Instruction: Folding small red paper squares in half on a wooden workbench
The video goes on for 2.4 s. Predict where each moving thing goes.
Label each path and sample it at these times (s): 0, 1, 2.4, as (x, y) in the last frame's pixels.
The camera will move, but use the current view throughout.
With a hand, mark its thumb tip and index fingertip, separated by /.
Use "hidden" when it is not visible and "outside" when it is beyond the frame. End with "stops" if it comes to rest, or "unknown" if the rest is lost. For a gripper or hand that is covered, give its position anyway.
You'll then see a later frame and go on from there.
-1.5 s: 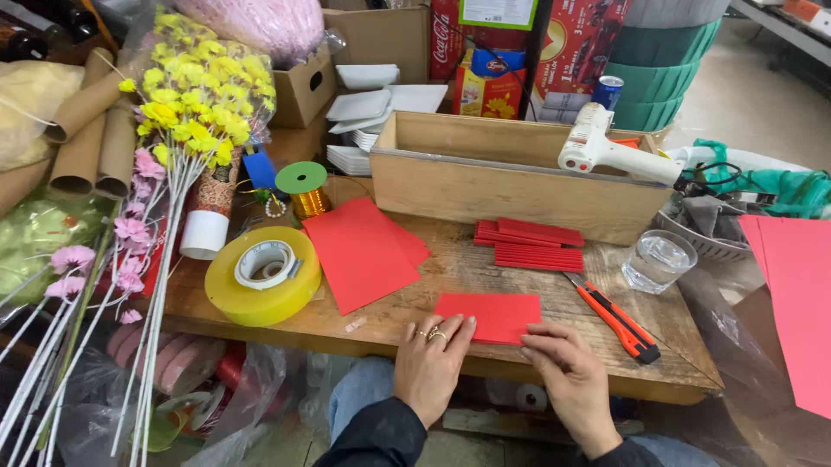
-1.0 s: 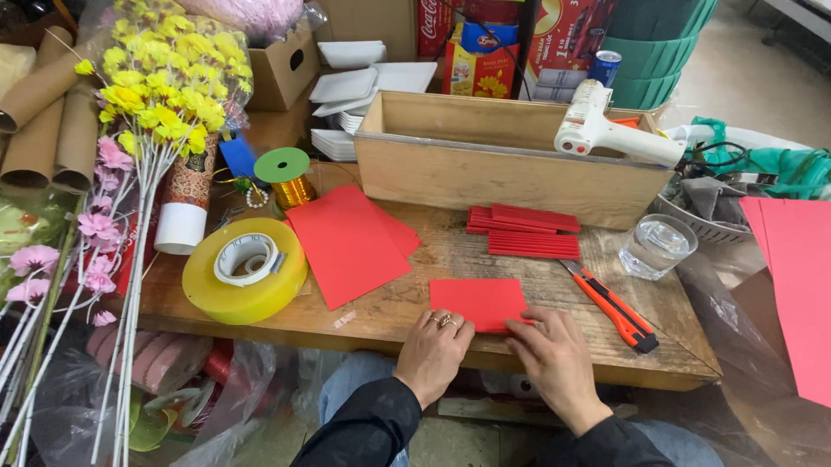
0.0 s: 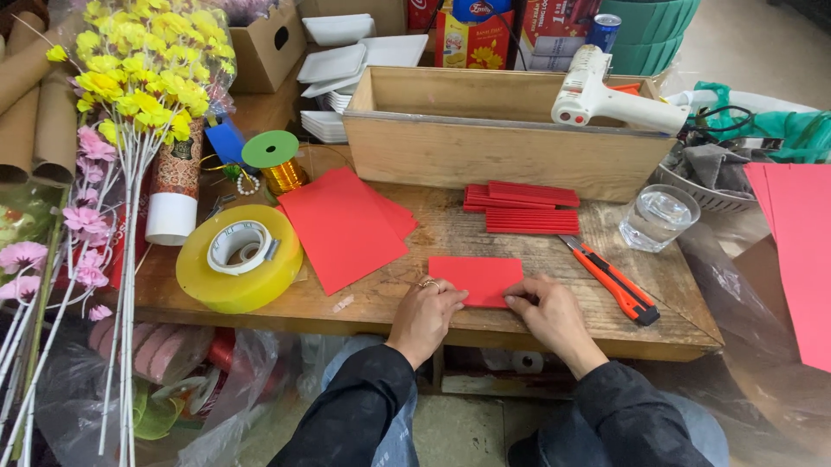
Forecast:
left hand: (463, 306)/(466, 303) (470, 315)/(470, 307) (511, 378)/(503, 298)
right hand: (509, 300)/(506, 294) (508, 306)/(504, 297) (526, 327)/(523, 301)

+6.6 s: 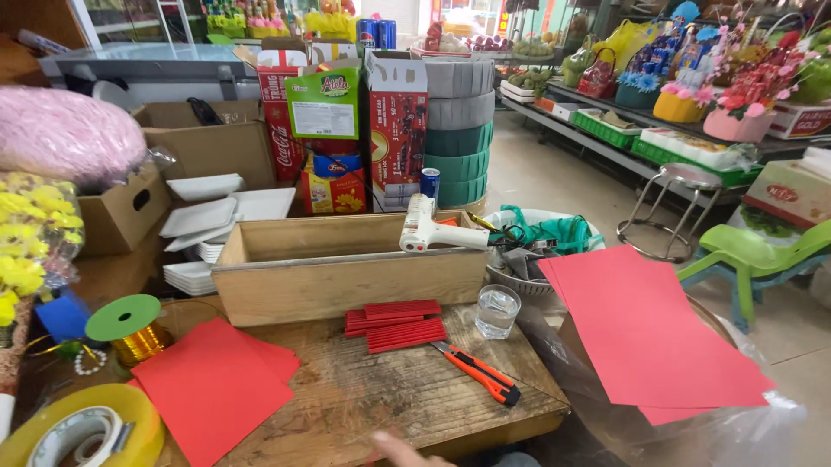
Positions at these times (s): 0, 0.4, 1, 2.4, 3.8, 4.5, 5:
small red pleated paper: hidden outside outside (379, 401) stops

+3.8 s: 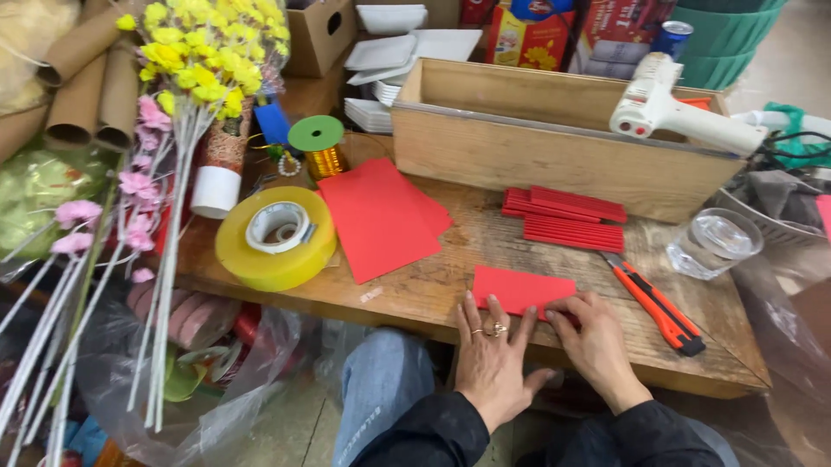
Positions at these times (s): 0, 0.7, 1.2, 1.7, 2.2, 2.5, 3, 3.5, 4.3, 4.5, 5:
small red pleated paper: (523, 292) (525, 293) (525, 294) (516, 305) (492, 320) (535, 316) (526, 300) (516, 305) (524, 302) stops
left hand: (552, 373)/(532, 307) (541, 370)/(533, 306) (514, 398)/(531, 311) (484, 360)/(450, 321) (488, 335)/(495, 354) (523, 346)/(519, 308) (493, 317)/(507, 298) (504, 319)/(508, 312) (507, 319)/(506, 318) (506, 319)/(503, 320) (508, 310)/(501, 322)
right hand: (550, 314)/(549, 309) (568, 343)/(565, 311) (575, 344)/(570, 314) (547, 356)/(559, 321) (555, 375)/(567, 340) (551, 364)/(529, 335) (557, 330)/(557, 312) (541, 327)/(542, 324) (546, 318)/(545, 311) (545, 322)/(545, 316) (541, 338)/(540, 314)

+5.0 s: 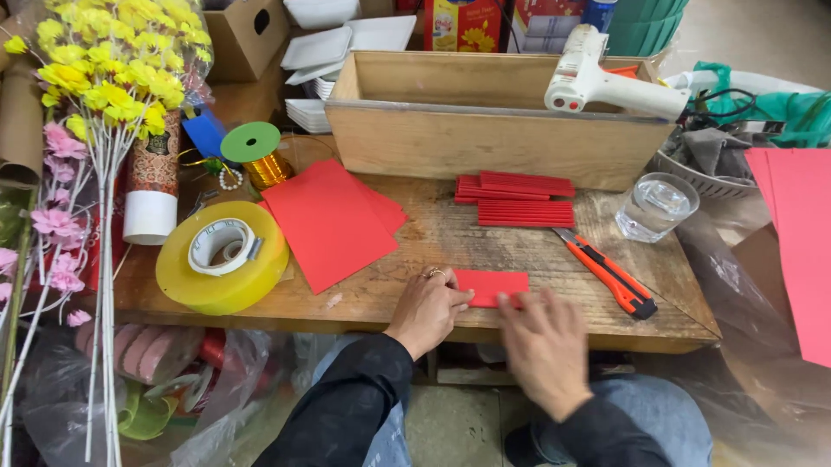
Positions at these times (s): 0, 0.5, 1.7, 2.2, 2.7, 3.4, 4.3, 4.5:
small red pleated paper: (487, 288) (479, 286) (461, 314) (479, 295) (471, 298) (477, 290) stops
left hand: (470, 297)/(465, 310) (524, 365)/(498, 295) (469, 328)/(461, 330) (449, 313)/(461, 291) (452, 317)/(459, 311) (461, 304)/(457, 304) stops
right hand: (503, 321)/(499, 297) (525, 323)/(522, 300) (512, 356)/(516, 320) (526, 315)/(518, 306) (503, 321)/(500, 310) (502, 299)/(501, 292) stops

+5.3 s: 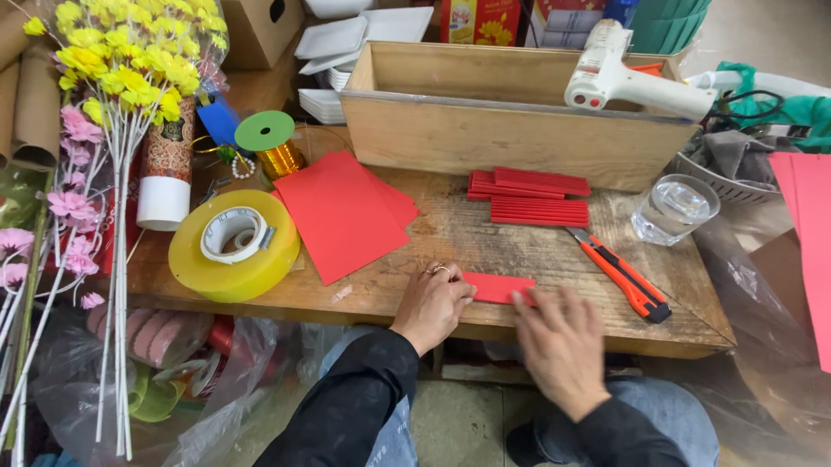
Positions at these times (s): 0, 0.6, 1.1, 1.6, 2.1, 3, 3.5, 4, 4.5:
small red pleated paper: (491, 288) (485, 288) (465, 277) (441, 309) (451, 320) (501, 349) (492, 292) (484, 294) (486, 289)
left hand: (470, 297)/(471, 301) (503, 354)/(475, 287) (461, 337)/(417, 276) (433, 332)/(443, 329) (457, 331)/(450, 327) (481, 350)/(473, 338) (468, 295)/(473, 293) (459, 306)/(474, 300) (469, 299)/(471, 296)
right hand: (518, 323)/(514, 294) (533, 323)/(525, 296) (542, 315)/(541, 291) (469, 346)/(458, 321) (506, 355)/(508, 329) (525, 364)/(529, 352) (511, 311)/(506, 298) (503, 305)/(504, 303) (505, 290)/(504, 284)

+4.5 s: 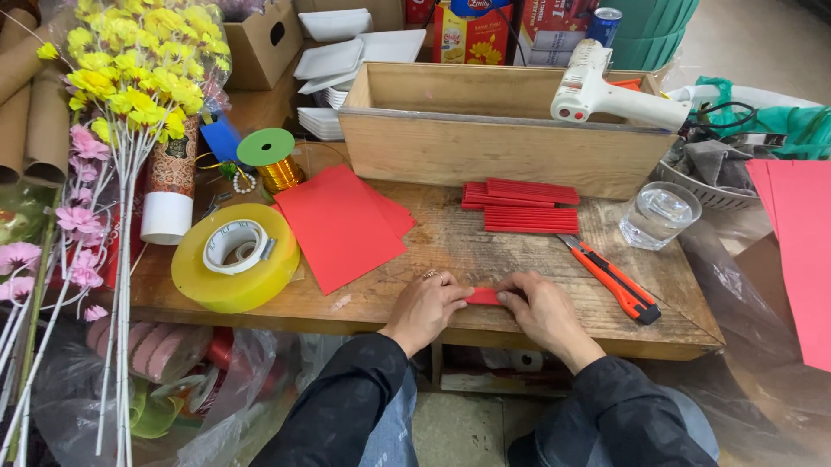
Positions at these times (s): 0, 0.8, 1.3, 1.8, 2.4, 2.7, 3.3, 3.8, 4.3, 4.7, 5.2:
small red pleated paper: (482, 296) (482, 298) (475, 297) (485, 296) (475, 295) (477, 295) (464, 320) (498, 372) (479, 354) (494, 354) (491, 303)
left hand: (466, 306)/(468, 303) (467, 307)/(469, 305) (478, 322)/(469, 291) (482, 342)/(469, 289) (494, 369)/(492, 294) (464, 366)/(467, 288) (450, 340)/(455, 343) (495, 380)/(492, 357) (492, 371)/(480, 355) (471, 357)/(488, 334) (463, 311)/(472, 299)
right hand: (500, 296)/(500, 291) (499, 301)/(500, 295) (495, 311)/(493, 296) (529, 320)/(526, 295) (497, 327)/(496, 299) (501, 322)/(498, 293) (509, 347)/(495, 326) (524, 386)/(521, 379) (540, 382)/(539, 377) (525, 392)/(529, 361) (506, 320)/(505, 307)

